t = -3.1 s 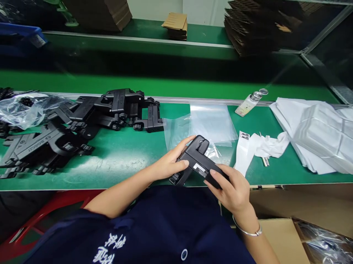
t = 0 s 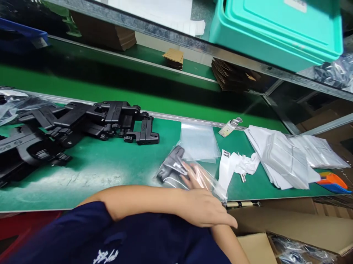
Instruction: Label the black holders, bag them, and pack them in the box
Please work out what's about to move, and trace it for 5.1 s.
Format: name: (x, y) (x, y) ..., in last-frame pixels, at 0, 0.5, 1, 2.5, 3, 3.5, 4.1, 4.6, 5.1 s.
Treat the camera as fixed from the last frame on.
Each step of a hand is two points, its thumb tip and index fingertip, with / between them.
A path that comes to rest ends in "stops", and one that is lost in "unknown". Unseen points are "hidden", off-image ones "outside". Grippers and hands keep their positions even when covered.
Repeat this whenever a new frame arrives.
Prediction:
black plastic holder: (175, 167) (178, 184) (232, 226) hidden hidden hidden hidden hidden hidden
clear plastic bag: (190, 177) (185, 182) (229, 211) hidden hidden hidden hidden hidden hidden
black plastic holder: hidden hidden hidden outside outside (173, 167) (188, 171) (184, 171) (183, 178)
left hand: (219, 223)/(232, 225) (176, 174)/(183, 165) (226, 235)/(249, 210) (90, 141)/(102, 133) (14, 148)/(4, 140) (180, 175)/(186, 161) (183, 175)/(178, 160) (178, 168)/(175, 156) (171, 188)/(175, 184)
right hand: (185, 175)/(182, 165) (212, 179)/(210, 167) (222, 226)/(225, 215) unknown

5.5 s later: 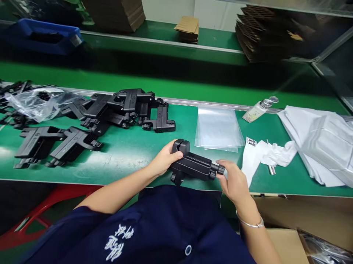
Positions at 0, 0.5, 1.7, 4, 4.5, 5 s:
black plastic holder: (194, 164) (196, 169) (194, 156) (207, 166) (214, 163) (201, 159)
left hand: (184, 151)/(184, 145) (187, 187)/(186, 160) (180, 147)/(183, 140) (203, 147)/(204, 142) (194, 176)/(197, 141) (184, 147)/(192, 151)
right hand: (218, 175)/(216, 163) (218, 164)/(220, 177) (214, 158)/(211, 156) (212, 157)/(203, 158) (220, 174)/(220, 156) (218, 161)/(215, 157)

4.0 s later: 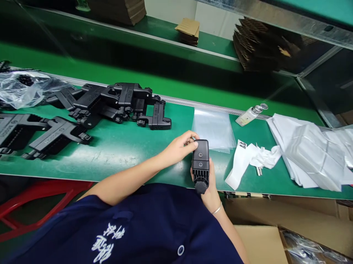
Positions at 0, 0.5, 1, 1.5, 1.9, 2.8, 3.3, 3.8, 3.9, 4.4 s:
black plastic holder: (201, 164) (208, 161) (195, 157) (185, 159) (185, 157) (187, 149) stops
white label backing strip: (238, 164) (238, 164) (238, 164) (238, 164) (238, 164) (227, 166) (213, 177) (215, 178) (216, 176) (219, 174)
small black-and-white label: hidden hidden hidden hidden hidden (236, 144) (231, 159) (242, 153) (241, 150) (243, 135)
left hand: (199, 146)/(200, 141) (188, 173)/(193, 140) (179, 145)/(187, 149) (181, 138)/(190, 146) (186, 137)/(193, 146) (215, 151)/(216, 140) (230, 160)/(229, 158) (217, 163)/(229, 152) (214, 164)/(225, 150) (179, 143)/(185, 136)
right hand: (206, 156)/(197, 158) (213, 172)/(214, 155) (211, 160)/(208, 156) (192, 170)/(199, 158) (206, 172)/(213, 152) (237, 158)/(239, 149) (233, 163)/(231, 161) (228, 166)/(240, 157) (223, 163)/(237, 154) (231, 150)/(241, 139)

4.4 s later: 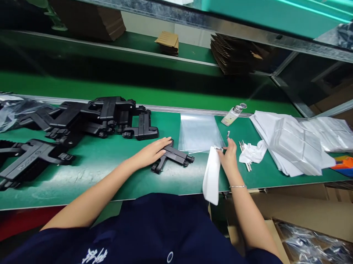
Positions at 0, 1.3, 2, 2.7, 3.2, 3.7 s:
black plastic holder: (172, 155) (176, 163) (176, 164) (176, 163) (180, 163) (184, 162)
white label backing strip: (212, 175) (213, 164) (213, 164) (213, 164) (214, 168) (228, 156)
small black-and-white label: (228, 134) (181, 163) (181, 163) (180, 164) (181, 164) (185, 163)
left hand: (166, 150)/(172, 142) (173, 160)/(177, 149) unknown
right hand: (219, 149)/(227, 137) (185, 159)/(185, 164) (185, 159)/(185, 164) (184, 160)/(185, 164) (204, 178)/(206, 162) (219, 161)/(223, 146)

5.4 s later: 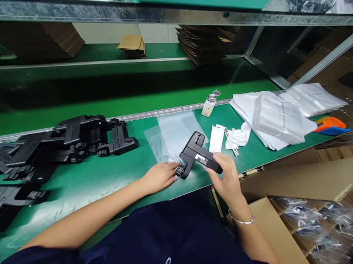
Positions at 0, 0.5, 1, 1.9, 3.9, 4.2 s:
black plastic holder: (199, 155) (195, 157) (201, 160) (200, 160) (159, 154) (151, 193)
clear plastic bag: (167, 141) (167, 135) (167, 142) (170, 145) (168, 151) (170, 187)
left hand: (178, 177)/(182, 169) (187, 162)/(192, 154) (182, 161)/(186, 157) (169, 147)/(170, 149) unknown
right hand: (209, 167)/(212, 157) (208, 170)/(209, 161) (214, 167)/(217, 153) (207, 169)/(207, 156) (173, 163)/(174, 158) (157, 195)/(148, 193)

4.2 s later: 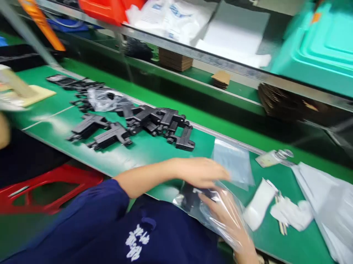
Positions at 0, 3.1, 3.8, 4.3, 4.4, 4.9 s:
black plastic holder: (88, 126) hidden (89, 119) (102, 127) (157, 146) (212, 191)
left hand: (216, 196)/(230, 196) (208, 204)/(213, 196) (97, 119)/(88, 118) (127, 129)/(132, 129) (162, 149)/(168, 148) (215, 181)/(211, 176)

